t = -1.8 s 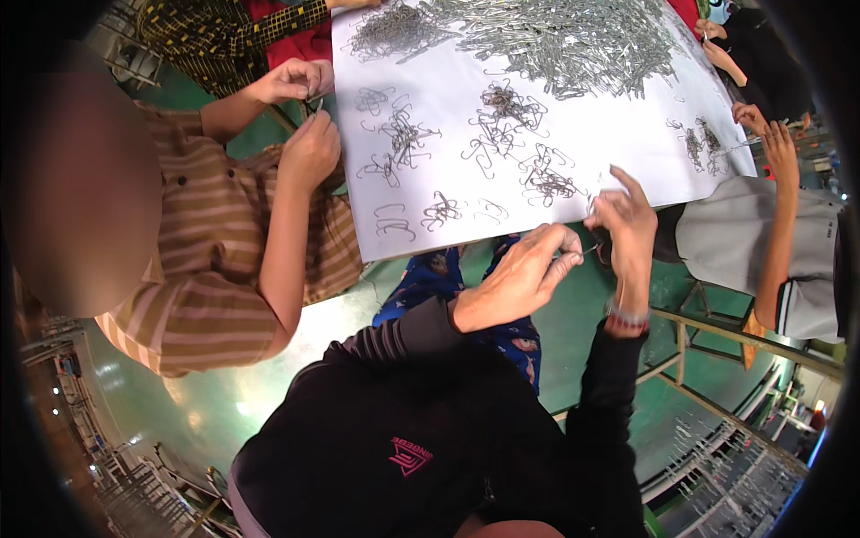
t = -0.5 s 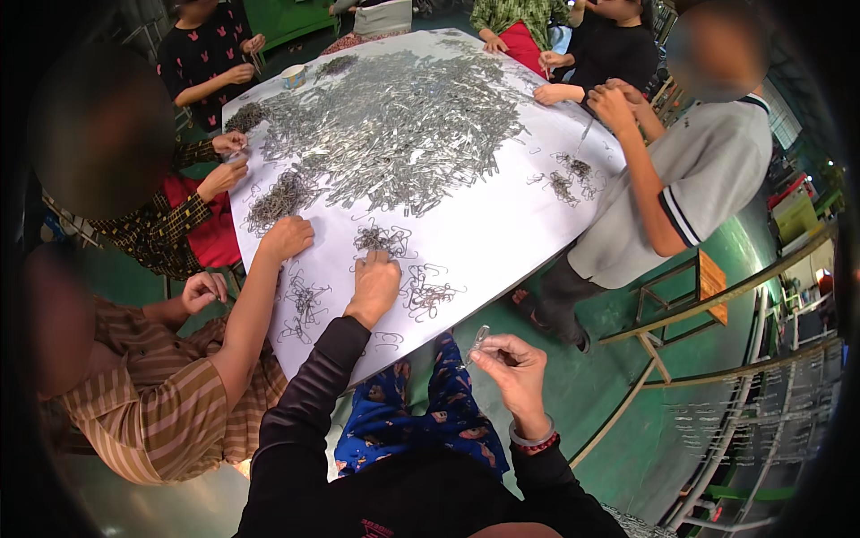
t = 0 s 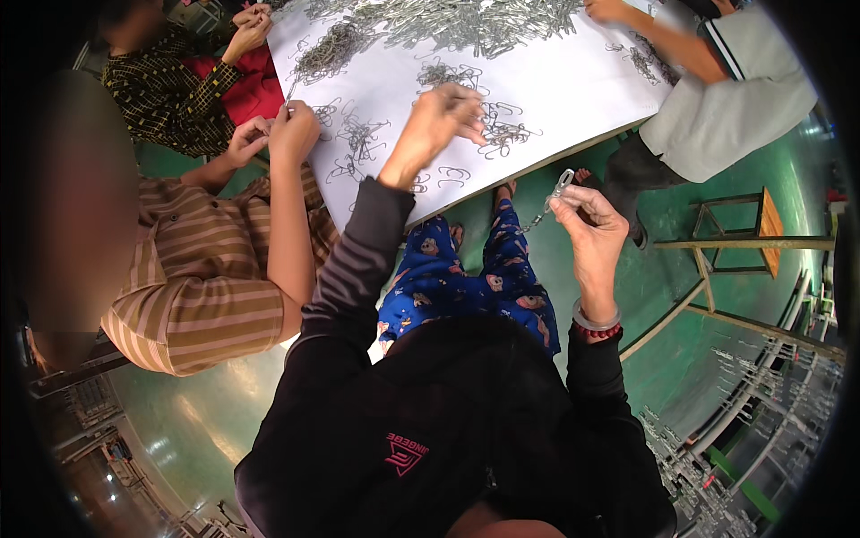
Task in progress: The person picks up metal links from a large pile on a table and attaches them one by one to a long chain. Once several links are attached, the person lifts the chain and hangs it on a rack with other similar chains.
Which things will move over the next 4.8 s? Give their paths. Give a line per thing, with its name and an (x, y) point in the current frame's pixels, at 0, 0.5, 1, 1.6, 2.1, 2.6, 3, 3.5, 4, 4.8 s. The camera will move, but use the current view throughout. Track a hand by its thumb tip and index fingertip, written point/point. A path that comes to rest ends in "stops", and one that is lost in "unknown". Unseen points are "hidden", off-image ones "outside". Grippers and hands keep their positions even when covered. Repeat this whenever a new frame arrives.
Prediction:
chain of metal links and wire hooks: (552, 199) (537, 184) hidden hidden hidden (544, 230) (552, 198) (555, 183) (541, 190) (538, 194)
left hand: (479, 104)/(480, 104) (535, 166)/(535, 163) (536, 212)/(539, 205) (538, 226)/(542, 217) (537, 242)/(539, 235) (538, 235)/(539, 227) (541, 210)/(540, 201) (537, 197)/(536, 186) (422, 116)/(420, 114) (538, 185)/(542, 173)
right hand: (554, 201)/(560, 190) (536, 199)/(543, 189) (461, 54)/(456, 42) (520, 76)/(519, 60) (583, 81)/(577, 74) (578, 102)/(579, 99) (568, 156)/(571, 146) (561, 178)/(569, 166) (542, 195)/(552, 181) (540, 201)/(549, 189)

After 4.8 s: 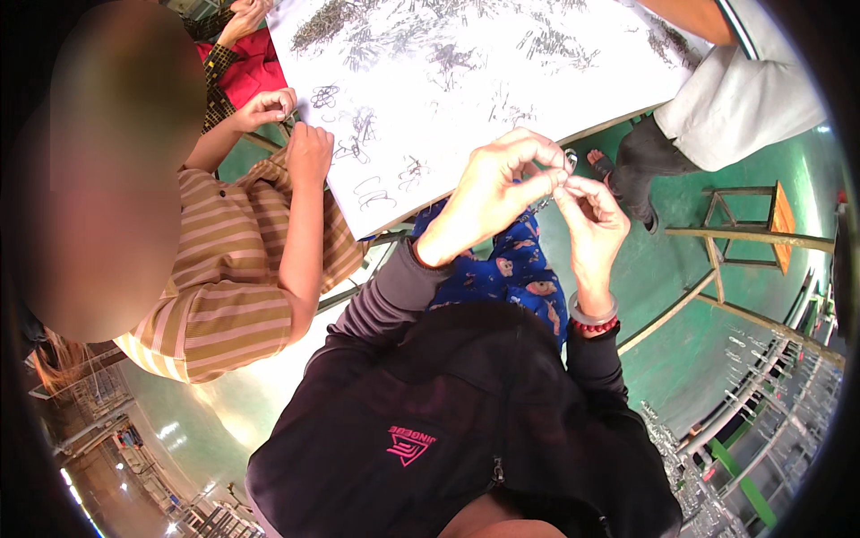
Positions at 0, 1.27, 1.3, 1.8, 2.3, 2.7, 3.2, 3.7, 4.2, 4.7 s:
chain of metal links and wire hooks: (556, 186) (585, 168) (589, 169) (591, 149) (566, 167) (561, 172) (551, 173) (550, 164) (567, 164) (582, 147)
left hand: (557, 177)/(562, 165) (577, 180)/(581, 166) (580, 180)/(583, 166) (573, 170)/(572, 158) (453, 108)/(454, 99) (433, 94)/(433, 89) (493, 94)/(493, 93) (554, 143)/(553, 138) (559, 171)/(557, 161) (563, 164)/(561, 156)
right hand: (557, 192)/(567, 180) (570, 64)/(571, 62) (571, 66)/(572, 65) (601, 140)/(606, 128) (579, 165)/(587, 154) (567, 174)/(577, 165) (556, 175)/(567, 151) (548, 178)/(556, 157) (578, 76)/(568, 69) (594, 139)/(597, 116)

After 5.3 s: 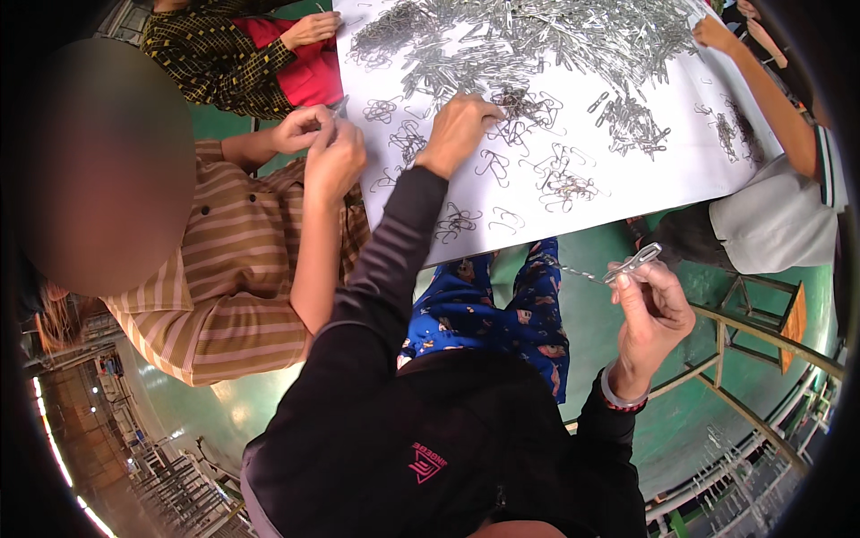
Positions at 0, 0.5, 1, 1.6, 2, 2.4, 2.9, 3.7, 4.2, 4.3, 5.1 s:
chain of metal links and wire hooks: (607, 277) (608, 271) (584, 279) (581, 261) (615, 239) (598, 242) (623, 268) (626, 269) (603, 273) (606, 272) (590, 279)
left hand: (495, 120)/(498, 117) (496, 143)/(492, 138) (497, 140)/(492, 135) (606, 242)/(599, 226) (622, 232)/(615, 217) (609, 217)/(606, 213) (613, 272)/(613, 265) (606, 272)/(608, 259) (524, 127)/(516, 123) (525, 134)/(519, 130) (539, 126)/(540, 123)
right hand: (619, 277)/(633, 264) (613, 270)/(624, 256) (599, 273)/(610, 258) (589, 260)/(598, 247) (603, 249)/(616, 234) (588, 254)/(601, 243) (675, 162)/(671, 144) (641, 266)/(650, 258) (615, 277)/(631, 271) (615, 274)/(632, 268) (602, 275)/(621, 257)

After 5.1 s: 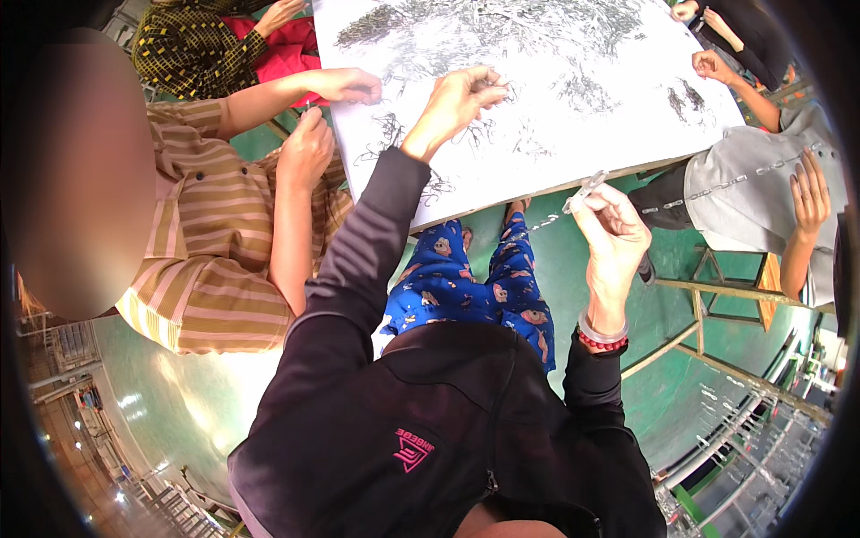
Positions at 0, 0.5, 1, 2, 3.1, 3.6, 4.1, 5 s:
chain of metal links and wire hooks: (564, 210) (562, 209) (677, 352) hidden hidden hidden hidden hidden
left hand: (502, 95)/(502, 94) (594, 169)/(593, 163) (786, 257)/(790, 242) (568, 201)/(570, 204) (538, 199)/(541, 199) (559, 258)/(566, 255) (472, 120)/(470, 116) (520, 173)/(523, 170)
right hand: (574, 205)/(588, 187) (570, 206)/(584, 181) (734, 264)/(761, 260) unknown

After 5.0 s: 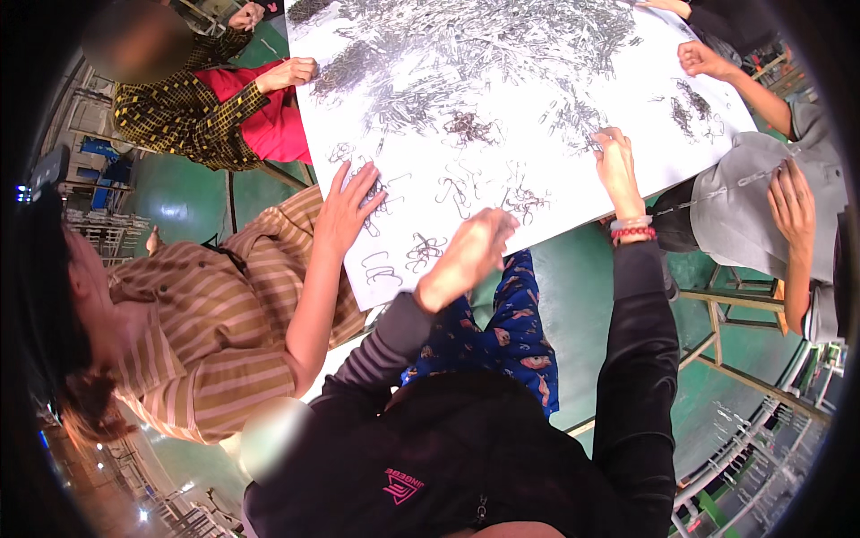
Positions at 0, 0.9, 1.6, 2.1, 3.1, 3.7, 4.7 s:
short chain of metal links and wire hooks: hidden (529, 228) (549, 257) (571, 270) (600, 259) (600, 275) (559, 305)
left hand: (509, 234)/(513, 228) (523, 213)/(522, 207) (543, 265)/(542, 260) (562, 284)/(561, 273) (475, 165)/(466, 166) (467, 157)/(465, 149) (516, 177)/(515, 177)
right hand: (599, 144)/(597, 132) (530, 245)/(535, 229) (600, 147)/(599, 141) (608, 166)/(609, 154) (600, 264)/(612, 251) (602, 280)/(614, 268) (555, 316)/(565, 300)

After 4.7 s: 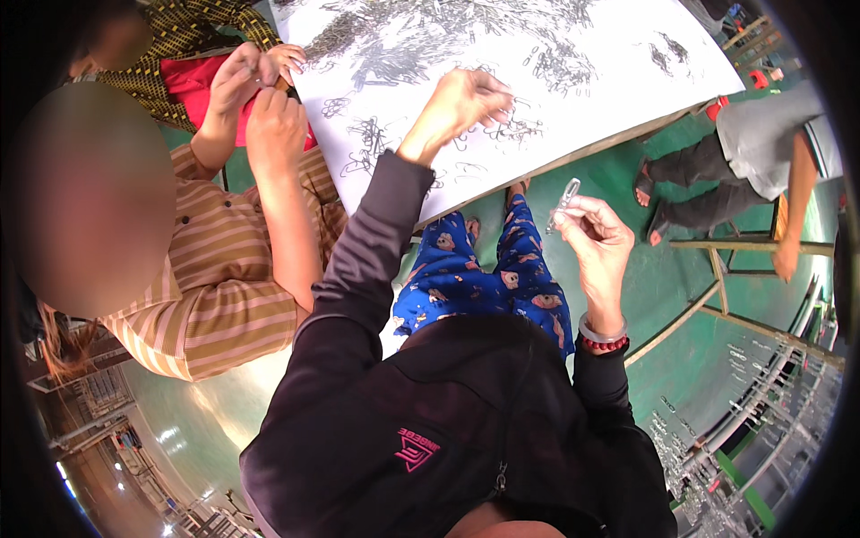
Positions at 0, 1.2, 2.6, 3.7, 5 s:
short chain of metal links and wire hooks: (562, 206) (563, 180) (581, 164) (578, 191) (608, 176)
left hand: (506, 99)/(505, 102) (558, 187)/(555, 183) (468, 91)/(455, 94) (571, 173)/(568, 165) (590, 197)/(592, 183)
right hand: (560, 217)/(566, 200) (563, 92)/(573, 78) (584, 161)/(594, 153) (564, 198)/(572, 182) (619, 164)/(626, 154)

